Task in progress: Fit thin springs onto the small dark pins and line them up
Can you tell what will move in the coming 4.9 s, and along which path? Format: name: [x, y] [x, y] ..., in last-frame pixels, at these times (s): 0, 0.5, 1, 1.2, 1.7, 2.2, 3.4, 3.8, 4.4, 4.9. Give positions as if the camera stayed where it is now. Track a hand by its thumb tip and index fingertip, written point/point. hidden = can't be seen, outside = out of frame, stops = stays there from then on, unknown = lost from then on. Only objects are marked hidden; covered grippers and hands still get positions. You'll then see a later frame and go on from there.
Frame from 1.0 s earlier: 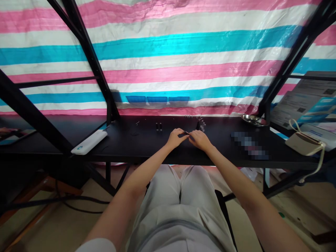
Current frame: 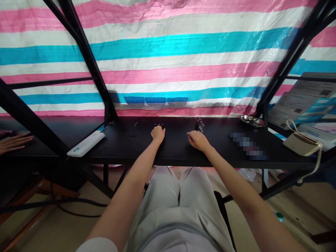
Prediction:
left hand: [165, 129]/[163, 131] [165, 129]/[163, 131] [168, 132]/[165, 131] [168, 130]/[166, 129] [146, 125]/[146, 123] [152, 129]/[149, 121] [154, 127]/[155, 127] [155, 130]/[154, 128] [152, 129]/[151, 124] [155, 138]/[157, 138]
right hand: [190, 137]/[186, 135] [200, 132]/[198, 131] [210, 129]/[209, 128] [205, 130]/[204, 129] [167, 128]/[169, 125] [163, 130]/[162, 129] [162, 131]/[162, 130] [162, 131]/[163, 131] [165, 132]/[165, 130] [172, 133]/[172, 132]

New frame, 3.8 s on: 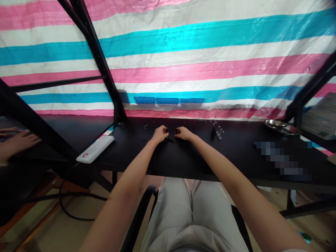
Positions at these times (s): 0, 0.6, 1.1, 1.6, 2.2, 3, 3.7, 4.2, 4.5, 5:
small dark pin: [170, 140] [170, 140] [172, 144] [161, 136] [163, 131] stops
small dark pin: hidden hidden hidden hidden hidden hidden hidden [215, 132] [203, 134] [200, 140]
thin metal spring: hidden hidden hidden hidden hidden hidden [222, 135] [221, 136] [220, 137] [205, 139]
left hand: [168, 134]/[167, 132] [165, 133]/[163, 128] [168, 144]/[171, 144] [160, 136]/[161, 135] [163, 132]/[162, 132] [163, 136]/[160, 132] [210, 142]/[212, 128] [213, 137]/[213, 137] [200, 134]/[200, 133] [195, 140]/[195, 137]
right hand: [175, 136]/[175, 135] [178, 137]/[178, 135] [187, 139]/[186, 137] [189, 139]/[187, 138] [189, 139]/[187, 138] [199, 130]/[197, 130] [222, 138]/[223, 137] [220, 137]/[222, 137] [220, 138]/[220, 139] [209, 142]/[209, 143]

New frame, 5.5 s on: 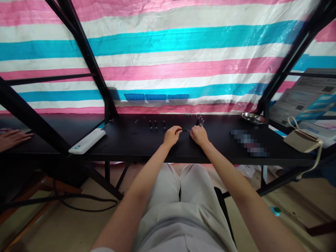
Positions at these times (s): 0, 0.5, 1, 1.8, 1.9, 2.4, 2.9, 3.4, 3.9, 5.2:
small dark pin: [184, 130] [184, 133] [184, 133] [170, 124] stops
small dark pin: hidden hidden hidden hidden hidden hidden hidden hidden [196, 122] [183, 127]
thin metal spring: hidden hidden hidden hidden hidden hidden hidden [203, 128] [201, 125] [189, 128]
left hand: [181, 131]/[182, 129] [184, 134]/[184, 132] [185, 134]/[185, 132] [156, 126]/[159, 126] [156, 126]/[159, 126] [157, 126]/[159, 126] [168, 123]/[170, 124] [197, 129]/[199, 119] [194, 125]/[196, 125] [179, 127]/[180, 125]
right hand: [191, 132]/[191, 133] [189, 132]/[190, 133] [188, 133]/[189, 134] [168, 127]/[170, 126] [168, 127]/[169, 127] [168, 130]/[169, 128] [189, 134]/[190, 133] [204, 130]/[204, 128] [200, 127]/[202, 126] [192, 129]/[192, 131]

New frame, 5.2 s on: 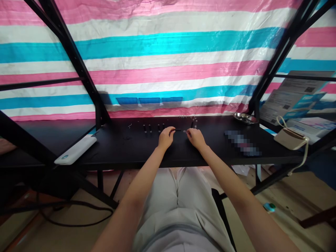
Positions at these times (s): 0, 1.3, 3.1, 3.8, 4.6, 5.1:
small dark pin: [178, 130] [181, 127] [169, 127] stops
small dark pin: [193, 125] [193, 125] [194, 124] [177, 134] [175, 130] [175, 130]
thin metal spring: hidden hidden [197, 124] [177, 137] [180, 131] [180, 130]
left hand: [174, 131]/[175, 129] [165, 126]/[166, 125] [160, 127]/[161, 126] [175, 137]/[178, 132] [172, 132]/[174, 129] [172, 131]/[174, 129]
right hand: [187, 133]/[187, 134] [181, 129]/[181, 128] [192, 127]/[198, 122] [179, 138]/[178, 138] [181, 133]/[181, 129] [181, 133]/[181, 129]

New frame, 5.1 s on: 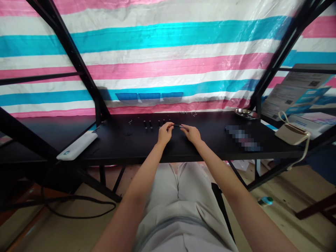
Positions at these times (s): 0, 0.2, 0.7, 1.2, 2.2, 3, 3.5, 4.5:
small dark pin: [175, 125] [176, 126] [177, 128] [178, 129] [179, 129] [178, 119] [174, 122] [174, 122]
left hand: [172, 127]/[174, 125] [173, 127]/[174, 125] [174, 129]/[176, 127] [177, 131]/[178, 129] [177, 131]/[178, 129] [164, 122]/[166, 125] [165, 123]/[167, 125] [179, 136]/[180, 132]
right hand: [181, 129]/[181, 125] [181, 129]/[181, 125] [183, 129]/[182, 125] [183, 131]/[180, 125] [180, 132]/[180, 127] [176, 121]/[177, 120] [172, 126]/[174, 124] [189, 132]/[189, 128]

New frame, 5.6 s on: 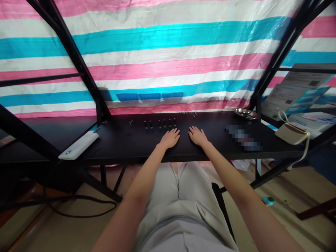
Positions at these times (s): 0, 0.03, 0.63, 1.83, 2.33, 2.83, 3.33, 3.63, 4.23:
small dark pin: [175, 122] [175, 122] [175, 122] [176, 129] [175, 126] [175, 126] [172, 128] [170, 126] [172, 127]
left hand: [179, 136]/[180, 131] [179, 136]/[180, 131] [179, 135]/[180, 132] [175, 131]/[174, 125] [172, 128]/[174, 126] [173, 127]/[175, 126] [170, 125]/[172, 132] [168, 124]/[170, 131] [170, 128]/[171, 128]
right hand: [189, 132]/[189, 128] [189, 132]/[189, 128] [189, 132]/[188, 128] [178, 132]/[177, 132] [180, 125]/[179, 127] [180, 124]/[180, 131] [179, 126]/[178, 131] [178, 127]/[177, 126] [183, 129]/[182, 129]

